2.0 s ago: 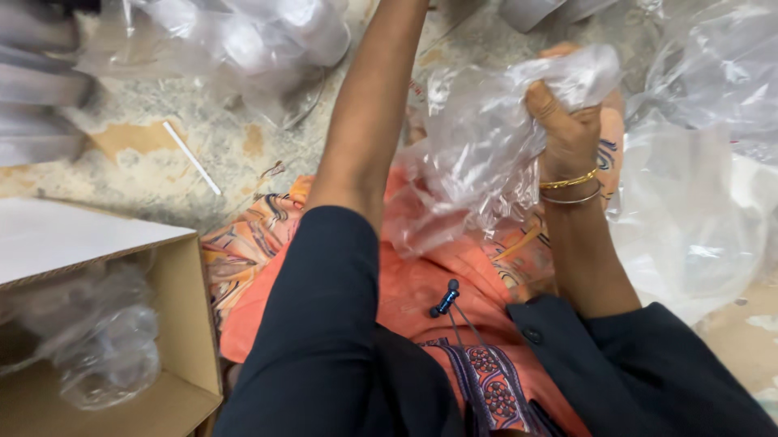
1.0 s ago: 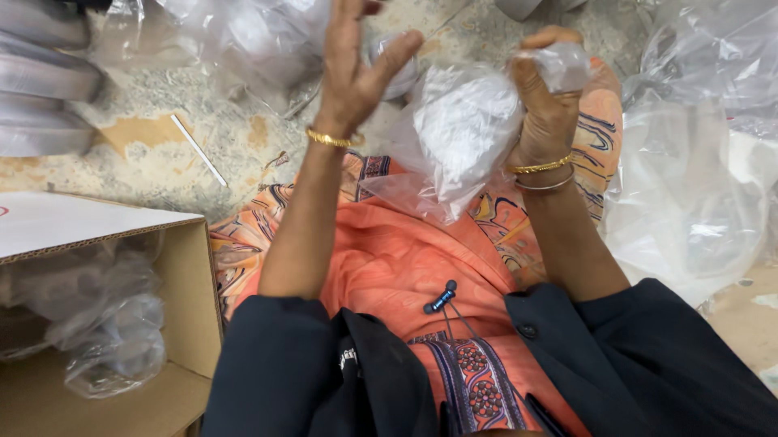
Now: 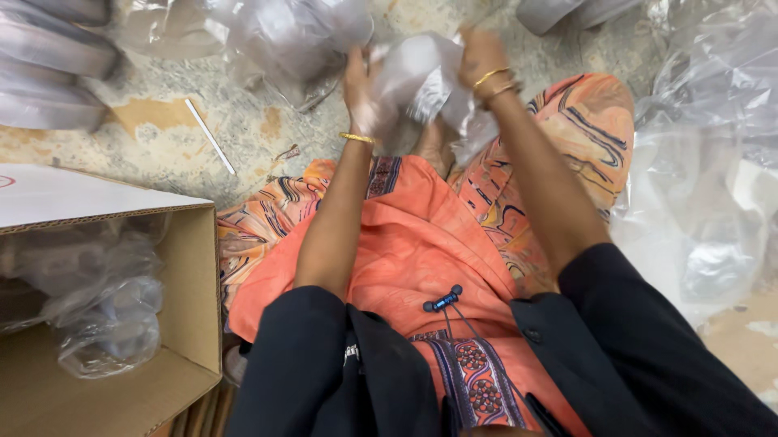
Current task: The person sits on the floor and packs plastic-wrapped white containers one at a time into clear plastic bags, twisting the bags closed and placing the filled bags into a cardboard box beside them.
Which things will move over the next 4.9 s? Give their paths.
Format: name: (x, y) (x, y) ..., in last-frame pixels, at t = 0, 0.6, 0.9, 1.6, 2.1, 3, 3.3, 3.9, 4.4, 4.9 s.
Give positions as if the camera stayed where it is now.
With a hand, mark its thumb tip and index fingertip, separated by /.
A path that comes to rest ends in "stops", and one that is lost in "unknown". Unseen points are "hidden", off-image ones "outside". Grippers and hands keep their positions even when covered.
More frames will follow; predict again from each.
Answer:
bunch of clear plastic bags: (468, 115) (447, 93) (524, 127) (540, 152) (531, 163) (544, 141) (492, 147) (447, 136) (428, 108) (416, 101)
stack of plastic containers: (416, 73) (302, 55) (294, 57) (308, 105) (286, 47) (282, 48) (282, 48) (282, 48) (282, 48) hidden
stack of plastic containers: hidden hidden hidden hidden hidden hidden (374, 82) (382, 78) (382, 78) (329, 47)
left hand: (389, 69)/(374, 51) (300, 68)/(303, 63) (381, 72)/(345, 67) (376, 117)/(340, 136) (332, 63)/(274, 81) unknown
right hand: (451, 42)/(453, 30) (429, 65)/(442, 22) (567, 83)/(578, 71) (589, 104)/(599, 94) (571, 118)/(580, 112) (585, 106)/(605, 101) (537, 81)/(537, 91) (480, 71)/(464, 89) (422, 55)/(427, 51) (423, 61)/(435, 24)

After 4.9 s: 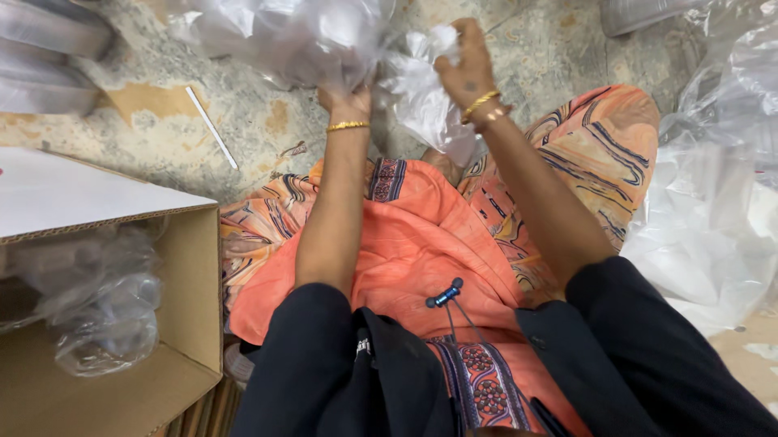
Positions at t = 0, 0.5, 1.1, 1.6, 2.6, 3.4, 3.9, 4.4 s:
bunch of clear plastic bags: (428, 97) (543, 174) (554, 189) (495, 145) (472, 113) (485, 90) (543, 112) (532, 159)
stack of plastic containers: (340, 36) (324, 26) (324, 26) (324, 26) hidden hidden hidden hidden
stack of plastic containers: hidden hidden (503, 18) (431, 61) (431, 61) (352, 17) (349, 15) hidden
left hand: (326, 47)/(333, 46) (439, 9)/outside (517, 37)/outside (450, 80)/(415, 18) (403, 44)/(397, 28) (332, 29)/(347, 20) unknown
right hand: (438, 56)/(453, 16) (600, 105)/(589, 99) (622, 104)/(607, 104) (563, 82)/(543, 88) (497, 42)/(509, 45) (489, 53)/(504, 27) (611, 78)/(611, 69) (581, 94)/(586, 93)

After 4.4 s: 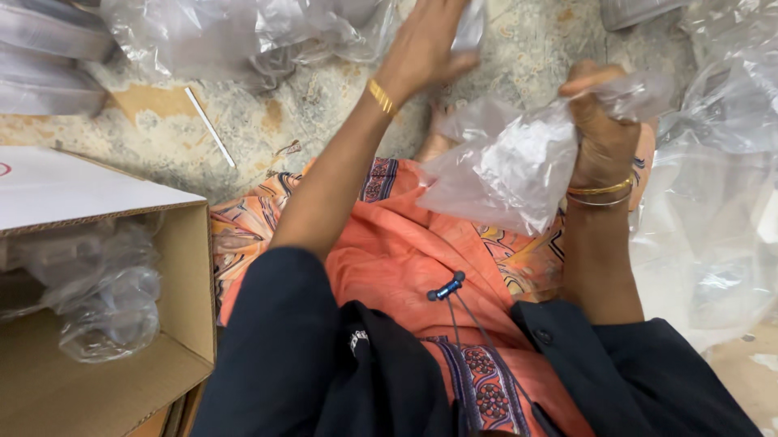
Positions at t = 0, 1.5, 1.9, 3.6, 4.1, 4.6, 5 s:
bunch of clear plastic bags: (523, 158) (476, 127) (469, 111) (495, 107) (501, 124) (488, 138) (475, 158)
stack of plastic containers: (464, 30) (412, 84) (360, 29) hidden hidden hidden hidden
stack of plastic containers: hidden hidden hidden (448, 36) (421, 76) stops
left hand: (472, 53)/outside (373, 69)/(377, 67) (334, 33)/(342, 34) (435, 70)/(445, 24) (512, 119)/(496, 87) (497, 169)/(496, 116) (374, 101)/(366, 72)
right hand: (572, 91)/(579, 89) (441, 55)/(441, 41) (463, 47)/(477, 6) (522, 65)/(537, 46) (518, 80)/(506, 84) (528, 62)/(501, 95) (495, 116)/(497, 96)

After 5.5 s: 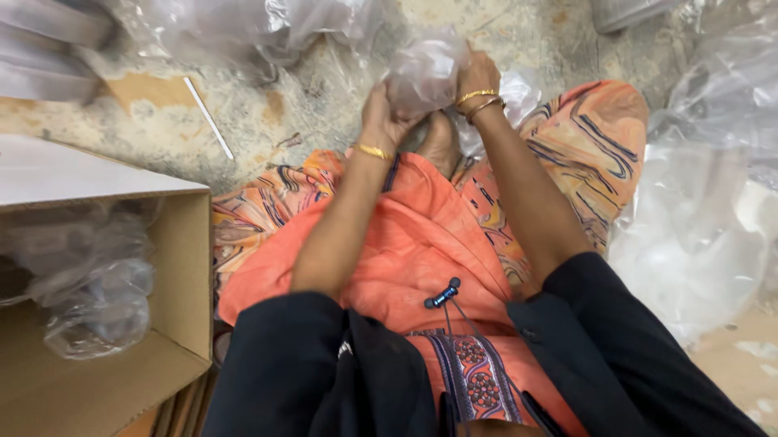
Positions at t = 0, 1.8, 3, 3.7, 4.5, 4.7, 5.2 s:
bunch of clear plastic bags: (504, 103) (504, 115) (463, 111) (430, 113) (445, 101) (444, 104) (425, 128)
stack of plastic containers: hidden hidden (336, 81) (341, 81) (372, 52) stops
right hand: (456, 58)/(462, 41) (546, 70)/(547, 64) (444, 56)/(445, 57) (383, 66)/(382, 74) (445, 46)/(443, 64) (440, 51)/(432, 77) (435, 66)/(432, 85)

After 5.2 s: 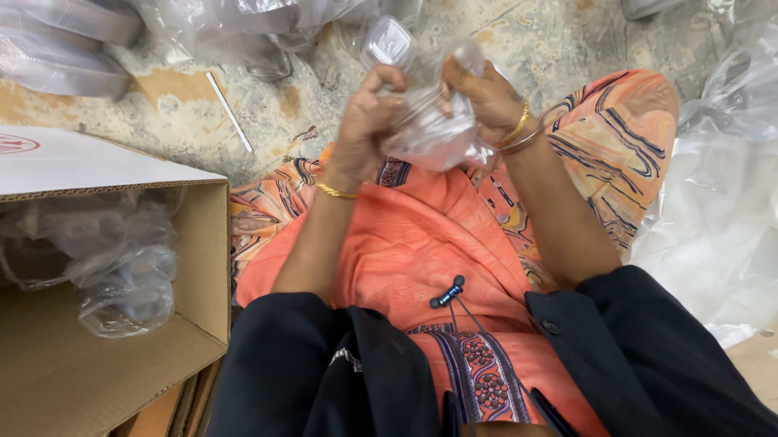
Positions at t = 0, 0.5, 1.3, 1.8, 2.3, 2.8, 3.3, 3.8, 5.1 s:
bunch of clear plastic bags: (440, 121) (506, 46) (507, 129) (543, 101) (541, 78) (498, 90) (492, 112) (477, 100) (495, 90)
stack of plastic containers: (388, 46) (393, 60) (339, 6) hidden hidden hidden hidden hidden hidden
stack of plastic containers: hidden hidden hidden hidden outside (447, 31) stops
left hand: (400, 106)/(396, 92) (366, 67)/(366, 62) (399, 72)/(371, 62) (504, 19)/outside (482, 13)/outside (440, 63)/outside (463, 100)/(455, 98) (392, 27)/(399, 35) (278, 83)/(253, 88)
right hand: (451, 58)/(449, 78) (410, 35)/(415, 8) (576, 36)/(576, 24) (575, 64)/(587, 51) (582, 31)/(591, 25) (564, 20)/(535, 36) (525, 31)/(506, 56) (509, 38)/(512, 34) (514, 53)/outside

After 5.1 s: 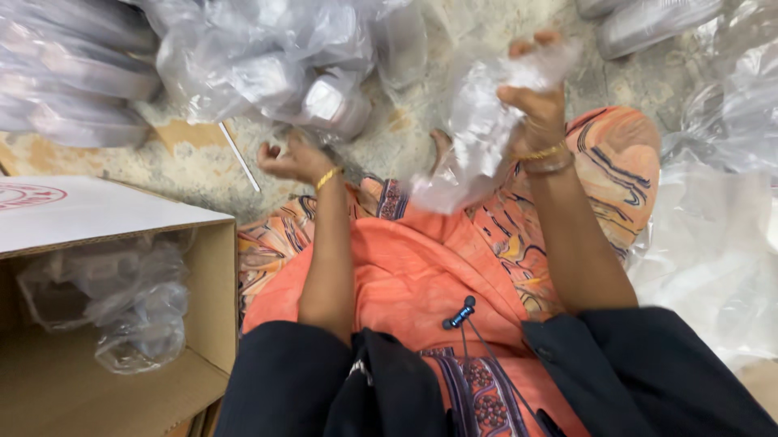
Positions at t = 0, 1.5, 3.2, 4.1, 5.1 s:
bunch of clear plastic bags: (486, 127) (469, 178) (479, 257) (472, 185) hidden
stack of plastic containers: hidden hidden (587, 67) (448, 74) (446, 83)
left hand: (284, 125)/(260, 132) (466, 286)/(417, 258) (582, 81)/(589, 42) (491, 152)/(485, 138) (410, 58)/(408, 46)
right hand: (501, 94)/(530, 39) (486, 150)/(484, 144) (489, 259)/(476, 256) (506, 125)/(490, 130) unknown

